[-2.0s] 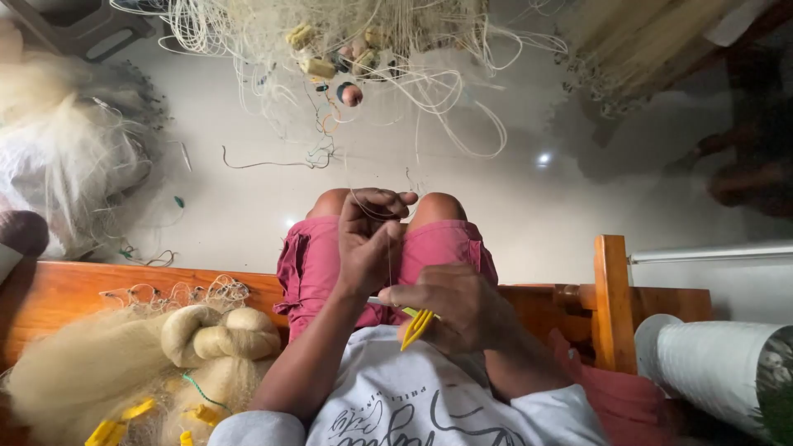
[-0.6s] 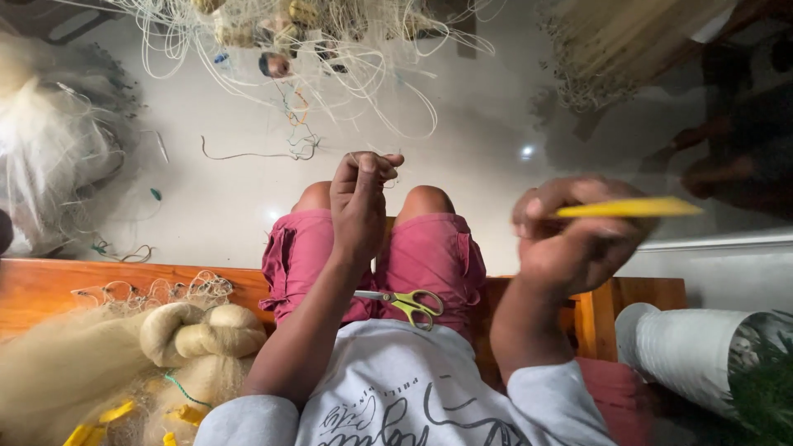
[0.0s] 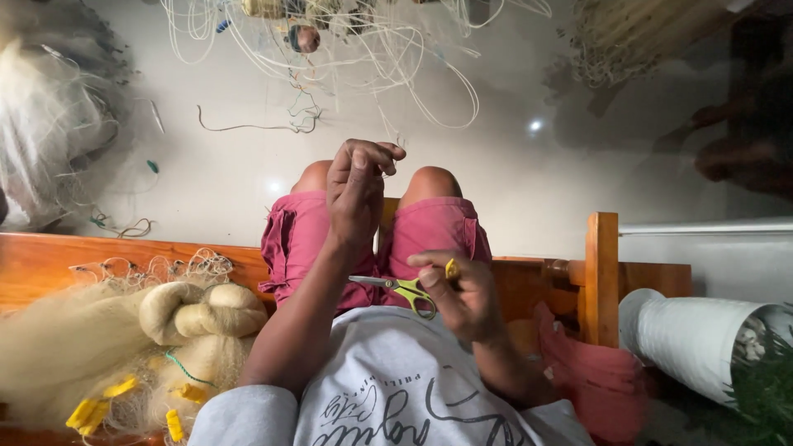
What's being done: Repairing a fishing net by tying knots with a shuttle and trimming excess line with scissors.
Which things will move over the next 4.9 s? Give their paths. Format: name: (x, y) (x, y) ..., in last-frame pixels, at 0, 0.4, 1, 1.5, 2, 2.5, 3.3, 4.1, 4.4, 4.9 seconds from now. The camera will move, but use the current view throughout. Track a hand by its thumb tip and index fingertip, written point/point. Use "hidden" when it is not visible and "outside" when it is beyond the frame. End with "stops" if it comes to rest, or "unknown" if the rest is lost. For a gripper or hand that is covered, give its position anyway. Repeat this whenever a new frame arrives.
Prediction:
yellow netting shuttle: (451, 269) (440, 249) (439, 161) (412, 318) (403, 360) (402, 367) (436, 405) (432, 139) (406, 139) (356, 225)
pale nylon fishing net with line: (335, 31) (362, 31) (355, 22) outside outside outside outside outside outside outside
left hand: (357, 152)/(379, 162) (344, 164)/(367, 161) (357, 166)/(375, 163) (371, 153)/(381, 145) (332, 170)/(338, 173) (330, 190)/(332, 188) (330, 205)/(322, 195) (348, 192)/(320, 189) (352, 203)/(324, 201) (385, 207)/(363, 196)
right hand: (420, 272)/(410, 263) (424, 263)/(420, 237) (421, 187)/(422, 153) (392, 329)/(392, 338) (404, 379)/(408, 382) (408, 376)/(405, 381) (498, 444)/(469, 435) (395, 150)/(382, 146) (361, 159)/(360, 154) (355, 252)/(341, 257)

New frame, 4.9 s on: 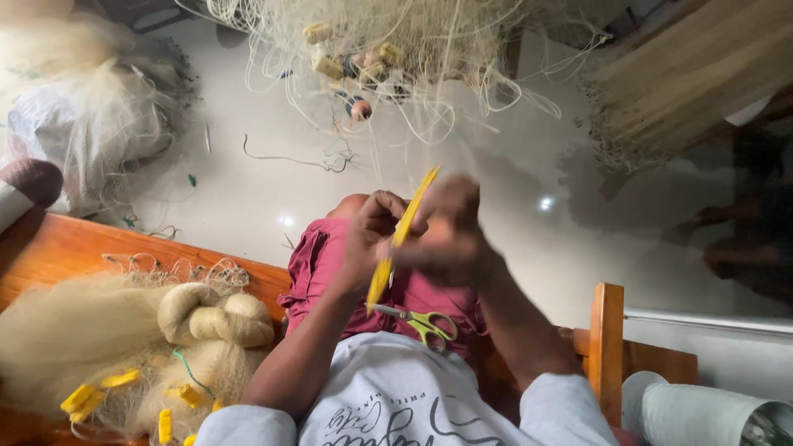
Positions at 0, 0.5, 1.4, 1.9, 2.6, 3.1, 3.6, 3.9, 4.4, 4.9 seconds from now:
yellow netting shuttle: (400, 235) (464, 338) (414, 222) (394, 367) (376, 336) (401, 311) (419, 352) (414, 411) (457, 187) (409, 196)
pale nylon fishing net with line: (390, 47) (403, 45) (387, 56) (378, 65) (394, 69) (410, 64) (396, 48) (395, 38) (384, 35) (374, 45)
left hand: (419, 232)/(401, 220) (373, 214)/(379, 199) (387, 221)/(384, 217) (377, 216)/(383, 220) (379, 222)/(380, 223) (397, 216)/(390, 222) (375, 216)/(373, 214) (402, 212)/(374, 197) (360, 172)/(361, 185) (398, 186)/(404, 199)
right hand: (394, 260)/(385, 260) (469, 320)/(459, 321) (421, 229)/(422, 202) (381, 437)/(387, 432) (384, 342)/(371, 335) (403, 323)/(396, 314) (424, 350)/(409, 349) (425, 403)/(400, 390) (429, 188)/(426, 176) (400, 201)/(399, 181)

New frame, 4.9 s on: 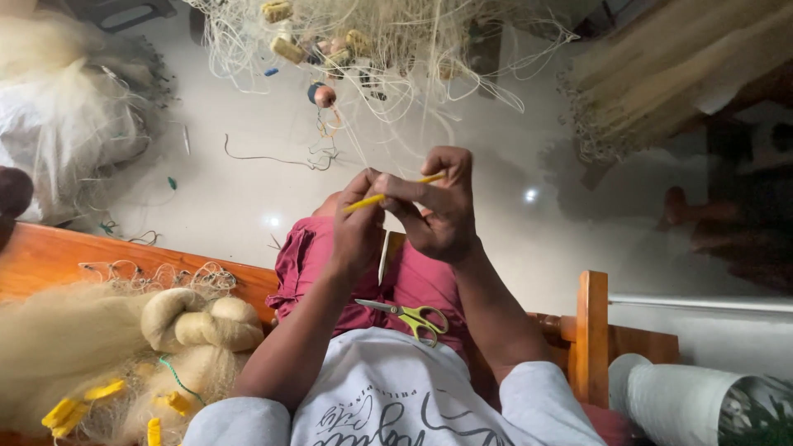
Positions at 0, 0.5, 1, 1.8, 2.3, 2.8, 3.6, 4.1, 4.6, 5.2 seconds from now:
yellow netting shuttle: (394, 192) (514, 338) (453, 347) (422, 181) (433, 229) (545, 344) (489, 277) (386, 216) (354, 224) (345, 221)
pale nylon fishing net with line: (353, 40) (371, 54) (384, 56) (378, 42) (368, 42) (392, 60) (391, 64) (401, 52) (385, 43) (373, 45)
left hand: (384, 183)/(389, 195) (391, 194)/(383, 202) (397, 204)/(389, 200) (373, 171)/(375, 187) (417, 181)/(414, 198) (415, 189)/(414, 202) (409, 205)/(401, 204) (405, 211)/(411, 200) (335, 178)/(356, 184) (338, 184)/(345, 193)
right hand: (385, 198)/(383, 177) (491, 356)/(492, 337) (465, 361)/(433, 340) (435, 183)/(434, 173) (443, 236)/(432, 221) (528, 349)/(519, 334) (493, 292)/(480, 277) (402, 244)/(407, 219) (410, 281)/(408, 269) (431, 339)/(416, 306)

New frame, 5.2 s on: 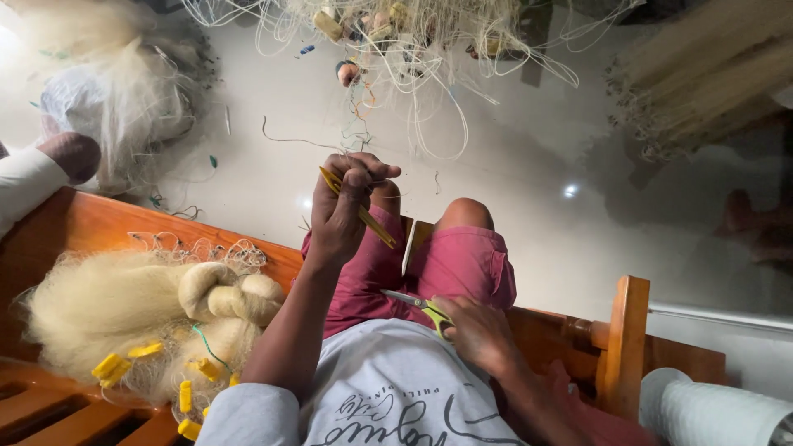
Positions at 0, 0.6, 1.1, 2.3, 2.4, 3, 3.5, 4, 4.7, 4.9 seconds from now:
yellow netting shuttle: (359, 211) (390, 233) (403, 240) (404, 237) (400, 235) (391, 212) (421, 197) (567, 191) (594, 203) (592, 192)
green-handled scissors: (429, 310) (515, 237) (516, 209) (513, 202) (517, 216) (424, 311) stops
pale nylon fishing net with line: (396, 27) (398, 32) (409, 35) (428, 45) (428, 42) (420, 28) outside outside outside outside
left hand: (354, 173)/(362, 182) (386, 187)/(396, 191) (398, 186)/(410, 195) (407, 190)/(416, 195) (398, 183)/(411, 192) (403, 177)/(414, 184) (416, 185)/(416, 181) (407, 183)/(409, 190) (507, 195)/(517, 201) (496, 219)/(507, 221)
right hand: (445, 335)/(433, 300) (524, 245)/(530, 215) (543, 214)/(534, 186) (537, 207)/(527, 183) (534, 222)/(529, 195) (444, 291)/(437, 277) (432, 227)/(429, 212) (553, 211)/(552, 193) (579, 227)/(580, 213) (574, 216)/(573, 201)

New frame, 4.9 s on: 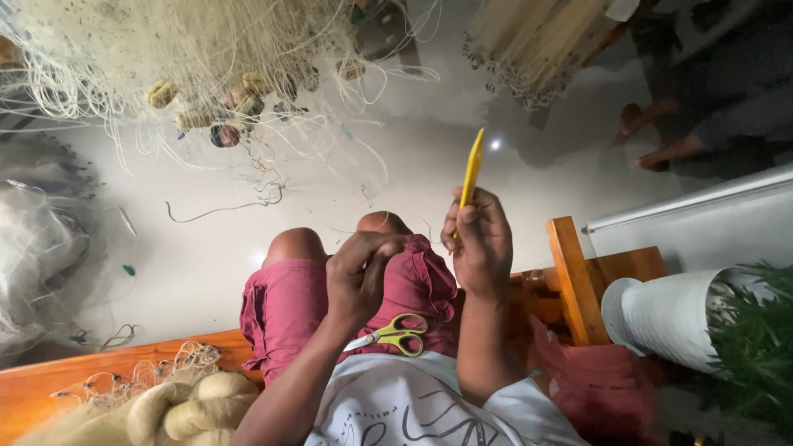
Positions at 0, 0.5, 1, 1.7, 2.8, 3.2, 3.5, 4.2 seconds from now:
yellow netting shuttle: (470, 181) (457, 196) (466, 220) (566, 192) (462, 103) (746, 86) (624, 114) (680, 104)
pale nylon fishing net with line: (204, 59) (197, 61) (203, 53) (214, 34) (121, 50) (131, 19) (154, 16) (194, 45)
pale yellow net float: hidden hidden hidden hidden hidden (720, 61) (608, 101) (669, 69)
left hand: (395, 242)/(407, 238) (292, 262)/(305, 265) (203, 267)/(238, 276) (390, 186)/(371, 157) outside (181, 248)/(185, 240) (191, 238)/(197, 229) (241, 247)/(254, 240)
right hand: (464, 209)/(460, 194) (468, 218)/(463, 201) (460, 224)/(442, 226) (546, 195)/(532, 192) (488, 79)/outside (675, 45)/(671, 38) (575, 95)/(590, 95) (652, 67)/(644, 67)

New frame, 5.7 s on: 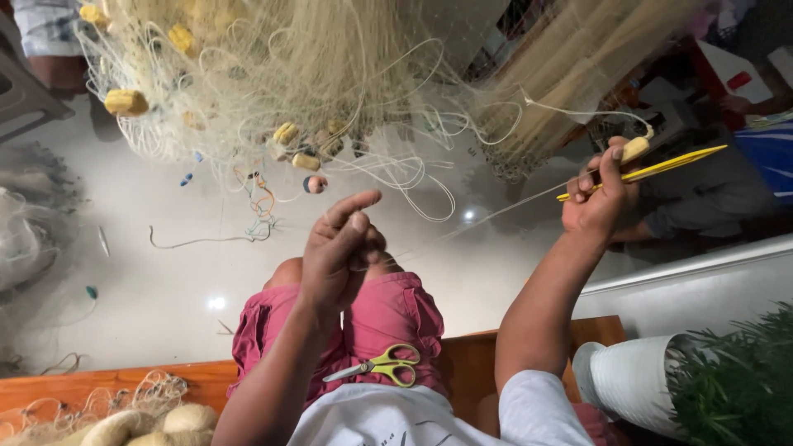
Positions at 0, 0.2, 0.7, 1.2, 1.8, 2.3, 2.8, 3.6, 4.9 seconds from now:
yellow netting shuttle: (642, 172) (652, 177) (682, 217) (686, 218) (628, 189) (651, 195) (664, 186) (592, 96) (538, 160)
pale nylon fishing net with line: (273, 77) (285, 72) (294, 57) (301, 36) (291, 66) (280, 74) (288, 73) (300, 51) (287, 90)
pale yellow net float: (633, 150) (642, 153) (656, 185) (658, 185) (620, 164) (647, 165) (651, 152) (453, 98) (453, 98)
left hand: (361, 220)/(371, 196) (339, 197)/(346, 180) (323, 226)/(327, 237) (488, 59)/(472, 43) (386, 150)/(401, 149) (393, 161)/(404, 154) (398, 157)/(407, 158) (464, 123)/(476, 95) (422, 138)/(383, 148)
right hand: (615, 147)/(615, 144) (626, 151)/(625, 149) (638, 186)/(636, 175) (638, 189)/(626, 181) (608, 166)/(599, 163) (637, 166)/(624, 160) (638, 154)/(625, 166) (529, 97)/(527, 100) (496, 155)/(495, 160)

